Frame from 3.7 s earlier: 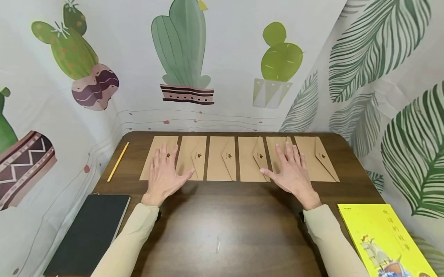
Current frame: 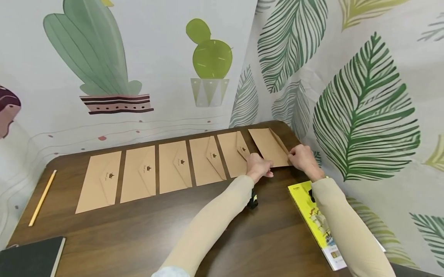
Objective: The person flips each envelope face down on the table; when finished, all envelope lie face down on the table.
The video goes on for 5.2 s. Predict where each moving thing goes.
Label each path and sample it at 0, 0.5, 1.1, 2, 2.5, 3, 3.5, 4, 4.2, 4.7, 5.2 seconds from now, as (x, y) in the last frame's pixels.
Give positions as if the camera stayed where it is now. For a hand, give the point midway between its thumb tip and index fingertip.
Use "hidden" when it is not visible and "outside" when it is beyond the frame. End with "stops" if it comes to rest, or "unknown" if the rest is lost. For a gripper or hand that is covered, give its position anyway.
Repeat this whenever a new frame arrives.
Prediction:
brown paper envelope: (268, 147) (270, 146) (271, 147) (276, 140) (269, 140) (265, 141) (266, 142) (268, 146) stops
left hand: (273, 167) (274, 165) (274, 165) (284, 157) (287, 152) (280, 154) (276, 157) (272, 164) (271, 166) stops
right hand: (290, 157) (290, 157) (290, 155) (291, 150) (284, 154) (276, 158) (281, 156) (284, 158) stops

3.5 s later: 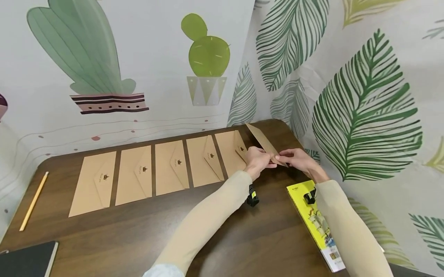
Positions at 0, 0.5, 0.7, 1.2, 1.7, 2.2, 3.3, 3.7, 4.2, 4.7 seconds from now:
left hand: (275, 157) (271, 164) (270, 166) (268, 167) (267, 165) (266, 166) (248, 156) (237, 161) (232, 162) (230, 162)
right hand: (279, 156) (283, 157) (284, 159) (284, 158) (284, 158) (284, 158) (253, 164) (251, 168) (254, 168) (259, 165)

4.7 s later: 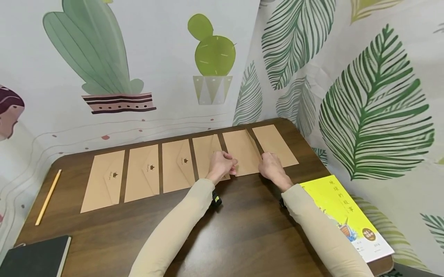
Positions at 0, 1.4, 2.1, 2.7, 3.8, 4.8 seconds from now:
brown paper envelope: (242, 152) (249, 150) (247, 149) (249, 146) (241, 143) (240, 147)
left hand: (236, 161) (242, 162) (244, 165) (249, 167) (255, 152) (246, 158)
right hand: (265, 164) (272, 160) (263, 158) (265, 153) (249, 159) (248, 164)

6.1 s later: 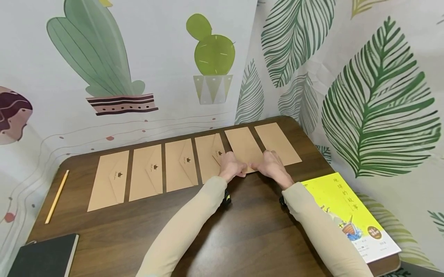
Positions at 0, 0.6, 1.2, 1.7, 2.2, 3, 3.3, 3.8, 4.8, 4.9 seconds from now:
left hand: (243, 168) (241, 164) (238, 162) (240, 159) (224, 161) (207, 165) (205, 167) (202, 167) (206, 165) (206, 165)
right hand: (259, 161) (260, 161) (259, 164) (253, 160) (231, 166) (226, 172) (229, 172) (233, 171) (231, 165) (229, 164)

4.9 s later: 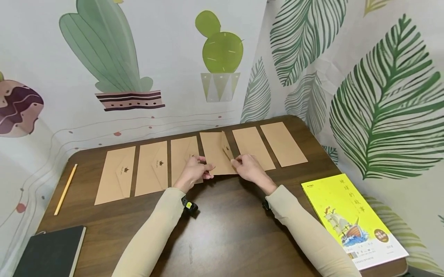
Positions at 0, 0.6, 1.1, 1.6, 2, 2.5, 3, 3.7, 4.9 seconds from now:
left hand: (211, 163) (212, 163) (213, 165) (218, 166) (223, 161) (225, 153) (218, 159) (216, 161) (212, 172)
right hand: (234, 162) (233, 160) (235, 159) (234, 155) (231, 155) (226, 156) (223, 164) (228, 163) (232, 164)

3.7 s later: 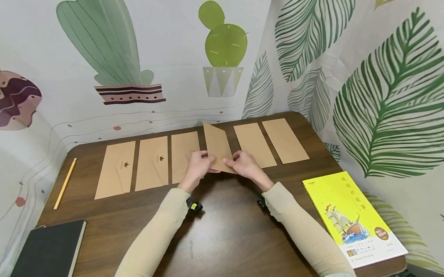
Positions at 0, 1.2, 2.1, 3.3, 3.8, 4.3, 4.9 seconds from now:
left hand: (217, 157) (213, 168) (213, 170) (192, 162) (177, 165) (174, 167) (173, 166)
right hand: (229, 160) (233, 161) (234, 166) (205, 166) (196, 173) (198, 173) (201, 171)

